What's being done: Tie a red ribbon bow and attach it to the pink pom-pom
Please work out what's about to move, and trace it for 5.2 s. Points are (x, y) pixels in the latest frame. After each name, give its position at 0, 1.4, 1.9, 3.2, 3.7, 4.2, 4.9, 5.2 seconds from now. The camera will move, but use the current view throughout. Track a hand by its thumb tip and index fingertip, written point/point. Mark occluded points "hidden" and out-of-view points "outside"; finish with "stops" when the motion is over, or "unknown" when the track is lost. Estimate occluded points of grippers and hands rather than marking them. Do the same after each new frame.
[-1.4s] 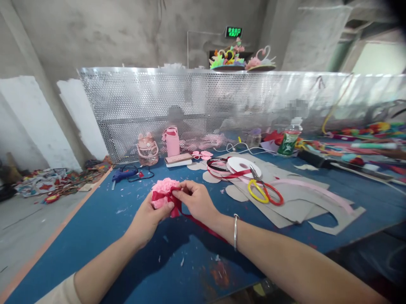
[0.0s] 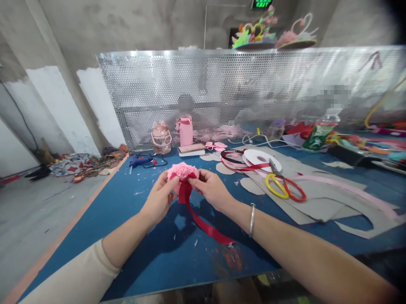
fluffy pink pom-pom: (183, 173) (180, 174) (174, 172) (157, 165) (149, 162) (155, 162) stops
red ribbon bow: (185, 183) (184, 180) (178, 182) (162, 172) (156, 167) (159, 167) stops
red and yellow scissors: (282, 182) (282, 182) (282, 182) (283, 185) (190, 239) (157, 221) (160, 219) (165, 222)
short red ribbon strip: (208, 229) (207, 229) (202, 232) (192, 194) (184, 190) hidden hidden hidden
left hand: (179, 175)/(178, 171) (185, 178)/(178, 177) (179, 176)/(175, 175) (164, 167)/(161, 165) (156, 163)/(151, 163) (160, 165)/(156, 162) stops
right hand: (188, 178)/(195, 182) (186, 175)/(190, 183) (181, 187)/(188, 192) (275, 171)/(277, 169) (185, 243)/(187, 216) (158, 192)/(158, 205) (165, 194)/(158, 200) (170, 195)/(161, 199)

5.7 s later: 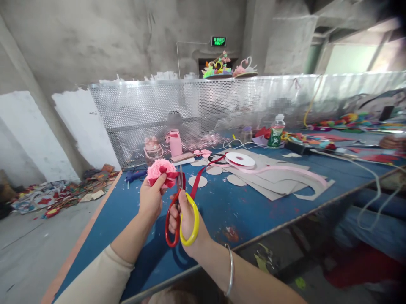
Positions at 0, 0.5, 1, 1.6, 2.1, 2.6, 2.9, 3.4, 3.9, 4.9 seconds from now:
fluffy pink pom-pom: (160, 171) (162, 173) (165, 180) (185, 195) (194, 214) (192, 211) stops
red ribbon bow: (166, 176) (165, 174) (169, 182) (191, 194) (194, 202) (195, 204) (194, 206) (196, 202) (197, 203) (193, 204)
red and yellow scissors: (181, 208) (221, 187) hidden hidden (272, 181) stops
short red ribbon strip: hidden (200, 201) (200, 201) (217, 159) hidden hidden hidden hidden hidden hidden
long red ribbon: (199, 178) (199, 178) (199, 178) (210, 165) (215, 168) stops
left hand: (169, 173)/(162, 174) (167, 173)/(161, 172) (171, 179)/(167, 179) (193, 190)/(188, 189) (187, 200)/(183, 202) (189, 215)/(194, 201) (190, 214)/(189, 207) (189, 209)/(193, 207) (188, 211)/(200, 208) (192, 200)/(183, 191)
right hand: (183, 187)/(173, 199) (209, 187)/(215, 184) (238, 183)/(231, 178) (217, 163)/(212, 159) (199, 191)/(198, 190) (200, 196)/(197, 197) (198, 202)/(196, 199) (193, 206)/(195, 208) (192, 201)/(197, 209) (196, 206)/(192, 190)

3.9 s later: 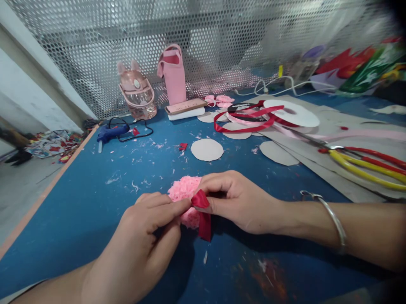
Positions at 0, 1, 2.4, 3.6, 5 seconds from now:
red ribbon bow: (198, 203) (190, 206) (185, 174) (176, 171) (190, 179)
left hand: (179, 217)/(203, 211) (187, 200)/(174, 172) (199, 190)/(196, 178) (185, 176)/(183, 177) (186, 185)/(187, 172)
right hand: (188, 205)/(197, 214) (195, 212)/(191, 176) (182, 195)/(194, 200) (185, 185)/(195, 187) (194, 185)/(197, 178)

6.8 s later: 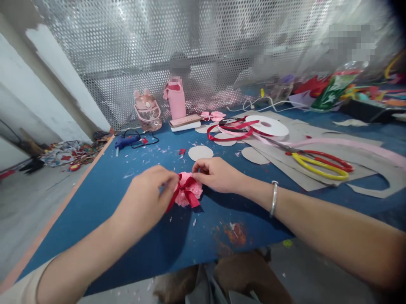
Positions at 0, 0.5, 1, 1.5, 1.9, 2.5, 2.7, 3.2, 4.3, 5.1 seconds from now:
red ribbon bow: (185, 187) (184, 185) (175, 181) (175, 181) (175, 181) (175, 181) (175, 181) (175, 181) (170, 164) (171, 167)
blue hot glue gun: (127, 140) (127, 140) (123, 141) (120, 142) (149, 142) (196, 157) (236, 99) (240, 114) (220, 169) (218, 169)
left hand: (177, 181)/(179, 185) (179, 199)/(184, 182) (170, 197)/(177, 188) (176, 201)/(179, 189) (126, 159)/(127, 157) (165, 183)/(180, 174) (154, 167)/(162, 161) (182, 145)/(186, 142) (175, 166)/(170, 170) (173, 170)/(171, 175)
right hand: (193, 175)/(194, 177) (197, 183)/(191, 181) (186, 168)/(184, 169) (117, 146)/(118, 140) (162, 141)/(148, 135) (207, 159)/(198, 156) (227, 107)/(225, 118) (229, 120)/(227, 127) (211, 180)/(218, 175) (208, 180)/(216, 177)

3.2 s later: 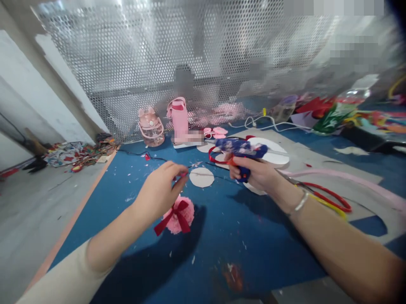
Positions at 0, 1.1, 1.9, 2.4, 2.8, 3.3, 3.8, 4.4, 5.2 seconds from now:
red ribbon bow: (175, 211) (172, 200) (173, 202) (173, 201) (173, 201) (174, 212) (177, 215) (180, 219) (180, 219)
blue hot glue gun: (241, 149) (217, 204) (215, 205) (217, 206) (218, 200) (228, 184) (229, 187) (229, 188) (121, 170)
left hand: (184, 178)/(188, 173) (176, 202)/(172, 203) (175, 206)/(173, 210) (175, 206)/(172, 210) (174, 206)/(173, 207) (164, 218)/(175, 214) (170, 219)/(178, 214) (160, 217)/(172, 205) (126, 184)/(127, 176)
right hand: (230, 160)/(228, 163) (210, 220)/(218, 214) (208, 220)/(216, 217) (208, 222)/(215, 220) (210, 215)/(213, 214) (222, 195)/(216, 198) (220, 199)/(222, 204) (218, 200)/(220, 201) (129, 165)/(130, 169)

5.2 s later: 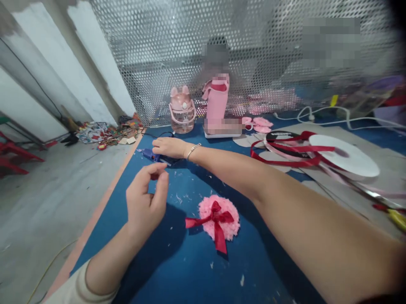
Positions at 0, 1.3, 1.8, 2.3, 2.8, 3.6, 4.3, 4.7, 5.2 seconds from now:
fluffy pink pom-pom: (219, 218) (219, 218) (219, 218) (219, 218) (219, 218) (231, 201) (226, 200) (225, 198) (213, 193)
red ribbon bow: (215, 216) (215, 216) (226, 237) (227, 241) (228, 251) (242, 228) (240, 225) (239, 224) (225, 212)
blue hot glue gun: (151, 155) (164, 153) stops
left hand: (164, 174)/(164, 165) (220, 227)/(221, 198) (219, 230)/(216, 232) (220, 230)/(218, 234) (219, 221)/(218, 213) (231, 225)/(235, 218) (241, 220)/(227, 197) (239, 223)/(226, 198) (239, 214)/(227, 212)
right hand: (158, 150)/(158, 155) (243, 194)/(229, 196) (245, 207)/(230, 201) (243, 193)/(233, 196) (238, 213)/(230, 199) (240, 234)/(235, 203) (247, 228)/(236, 190) (247, 234)/(236, 201) (229, 225)/(246, 242)

